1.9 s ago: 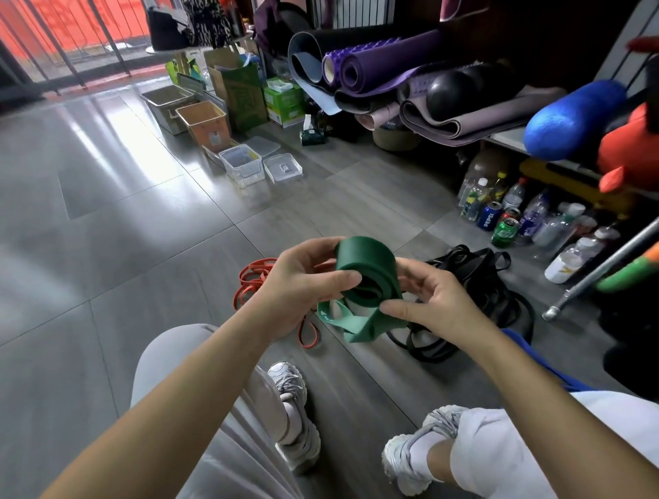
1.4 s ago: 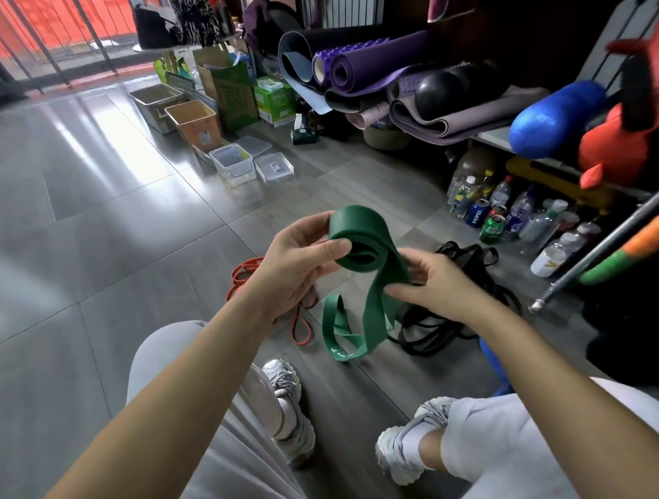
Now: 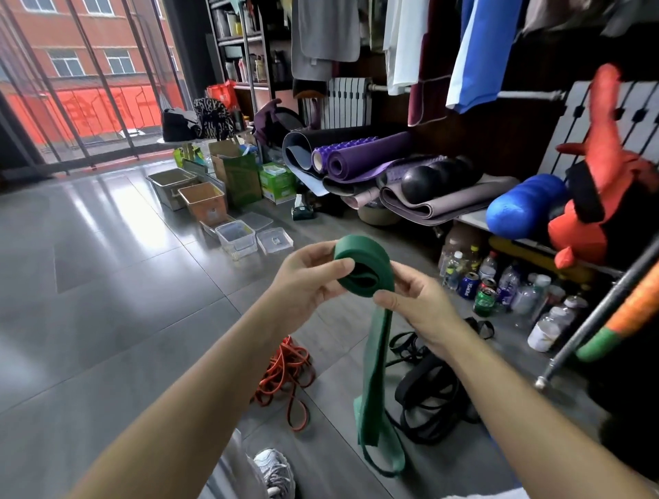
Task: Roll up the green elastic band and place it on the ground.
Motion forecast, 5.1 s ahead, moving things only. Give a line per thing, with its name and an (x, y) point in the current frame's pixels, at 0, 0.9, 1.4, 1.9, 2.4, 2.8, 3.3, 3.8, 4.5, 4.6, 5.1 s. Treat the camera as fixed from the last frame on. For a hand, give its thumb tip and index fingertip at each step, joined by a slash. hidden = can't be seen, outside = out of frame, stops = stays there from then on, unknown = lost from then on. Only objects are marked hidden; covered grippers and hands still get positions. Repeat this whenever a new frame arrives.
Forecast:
green elastic band: (364, 270) (367, 357) (362, 338) (367, 361) (361, 332) (372, 336) (366, 361) (366, 355) (368, 361) (367, 352) (366, 361)
left hand: (355, 264)/(358, 250) (358, 367)/(361, 330) (357, 353)/(356, 324) (361, 373)/(364, 332) (359, 347)/(357, 310) (370, 351)/(368, 323) (368, 377)/(367, 336) (361, 372)/(359, 340) (364, 375)/(361, 329) (365, 370)/(357, 324) (365, 383)/(368, 314)
right hand: (370, 299)/(368, 262) (371, 378)/(366, 340) (369, 363)/(368, 329) (372, 381)/(368, 341) (372, 363)/(369, 328) (386, 359)/(380, 323) (370, 384)/(365, 346) (378, 381)/(373, 347) (382, 395)/(376, 355) (383, 395)/(378, 356) (374, 389)/(371, 355)

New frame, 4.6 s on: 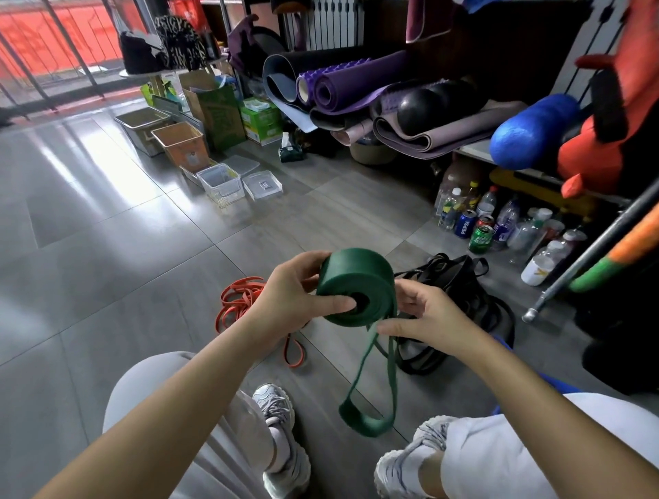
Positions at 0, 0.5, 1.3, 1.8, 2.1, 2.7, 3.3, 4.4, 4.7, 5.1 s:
green elastic band: (356, 289) (356, 298) (360, 293) (357, 295) (366, 306) (364, 314) (362, 309) (354, 311) (355, 312) (355, 332)
left hand: (353, 308)/(345, 259) (354, 321)/(357, 248) (361, 309)/(347, 272) (357, 317)/(353, 280) (362, 322)/(358, 272) (369, 331)/(360, 287) (369, 326)/(350, 284) (351, 327)/(343, 288) (354, 329)/(343, 286) (358, 351)/(350, 308)
right hand: (374, 332)/(368, 293) (365, 326)/(361, 292) (383, 322)/(379, 282) (384, 323)/(379, 286) (389, 323)/(384, 290) (372, 330)/(367, 293) (385, 339)/(383, 295) (381, 346)/(376, 303) (379, 338)/(375, 305) (364, 351)/(356, 316)

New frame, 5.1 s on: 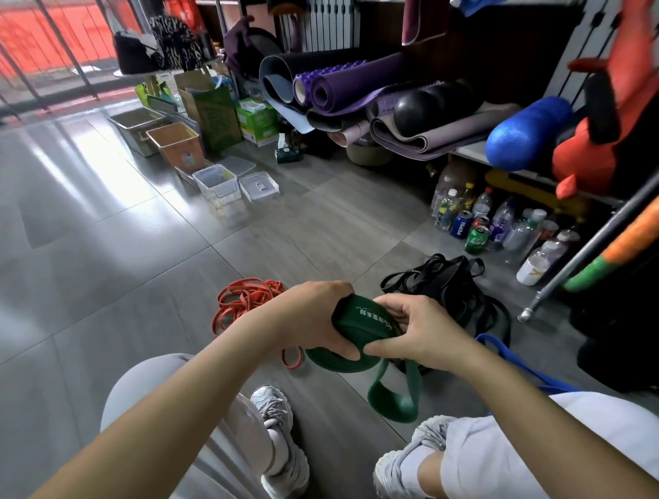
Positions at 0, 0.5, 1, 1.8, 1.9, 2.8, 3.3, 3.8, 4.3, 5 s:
green elastic band: (356, 332) (354, 327) (354, 313) (362, 336) (358, 329) (343, 253) (343, 264) (340, 315) stops
left hand: (360, 351)/(350, 308) (353, 338)/(337, 307) (351, 322)/(340, 291) (369, 333)/(376, 282) (363, 324)/(366, 277) (339, 237)/(323, 218) (330, 241)/(332, 248) (324, 306)/(323, 305) (324, 314)/(319, 306) (327, 315)/(320, 308)
right hand: (365, 351)/(357, 316) (380, 347)/(369, 302) (385, 327)/(376, 293) (369, 328)/(388, 297) (375, 326)/(382, 295) (345, 243)/(367, 233) (345, 256)/(363, 252) (341, 309)/(354, 307) (345, 319)/(345, 314) (358, 318)/(360, 313)

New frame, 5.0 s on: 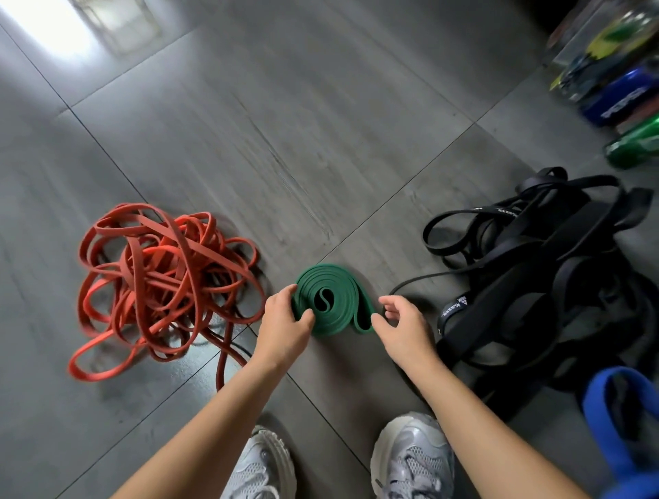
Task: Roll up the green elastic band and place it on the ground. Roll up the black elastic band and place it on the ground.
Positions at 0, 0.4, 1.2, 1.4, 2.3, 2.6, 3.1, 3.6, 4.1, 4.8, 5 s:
wide black elastic band: (541, 283) (541, 283) (521, 286) (586, 304) hidden hidden hidden outside hidden outside outside
left hand: (310, 310)/(296, 283) (376, 334)/(364, 297) (515, 380)/(488, 359) outside unknown
right hand: (374, 314)/(378, 298) (439, 360)/(441, 340) (499, 373)/(501, 372) outside unknown

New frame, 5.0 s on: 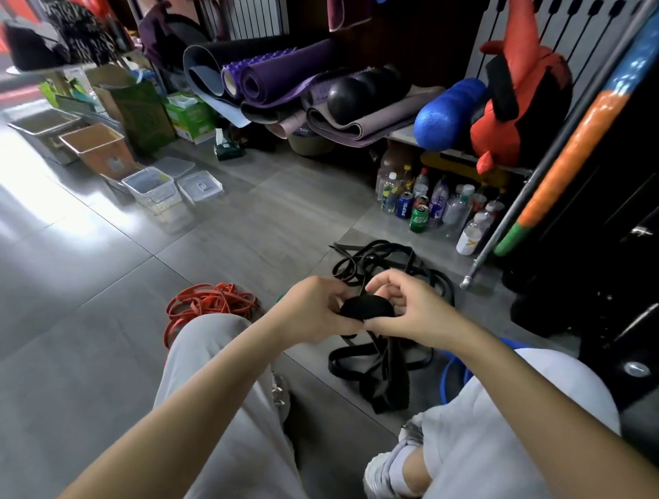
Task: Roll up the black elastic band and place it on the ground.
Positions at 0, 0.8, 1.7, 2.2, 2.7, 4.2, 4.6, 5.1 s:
wide black elastic band: (367, 313) (362, 319) (378, 339) (376, 348) (368, 335) (384, 380) (375, 350) (379, 379)
left hand: (363, 325)/(360, 307) (360, 334)/(367, 296) (370, 352)/(373, 318) (373, 363)/(376, 335) (357, 342)/(364, 317) (383, 396)/(388, 363) (380, 369)/(372, 335) (372, 390)/(368, 366)
right hand: (364, 326)/(364, 293) (364, 336)/(362, 321) (378, 353)/(374, 335) (375, 363)/(370, 339) (370, 364)/(368, 334) (388, 405)/(389, 369) (380, 383)/(382, 342) (381, 393)/(376, 365)

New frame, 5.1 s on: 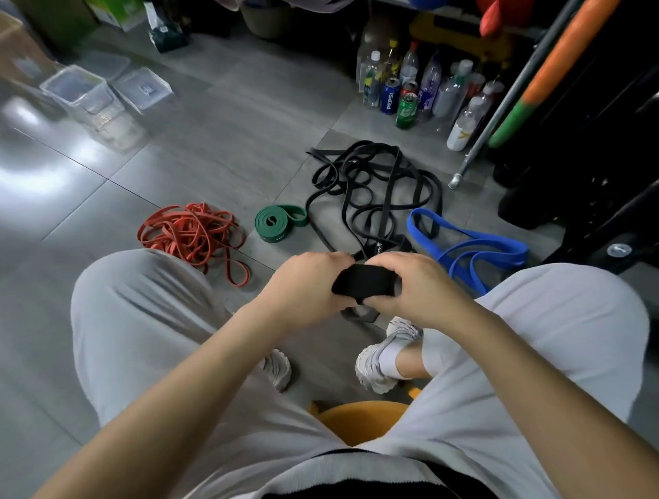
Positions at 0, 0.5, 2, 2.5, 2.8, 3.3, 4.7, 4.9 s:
wide black elastic band: (364, 283) (359, 249) (361, 252) (357, 245) (360, 244) (369, 213) (365, 154) (390, 129)
left hand: (358, 295)/(352, 271) (354, 275)/(355, 236) (344, 273)/(345, 241) (352, 262)/(354, 229) (352, 266)/(351, 230) (362, 232)/(362, 197) (355, 155)/(352, 121) (362, 141)/(358, 109)
right hand: (367, 297)/(361, 270) (371, 276)/(366, 233) (372, 274)/(365, 243) (378, 271)/(371, 233) (379, 268)/(374, 224) (383, 251)/(382, 209) (392, 212)/(395, 206) (423, 165)/(431, 162)

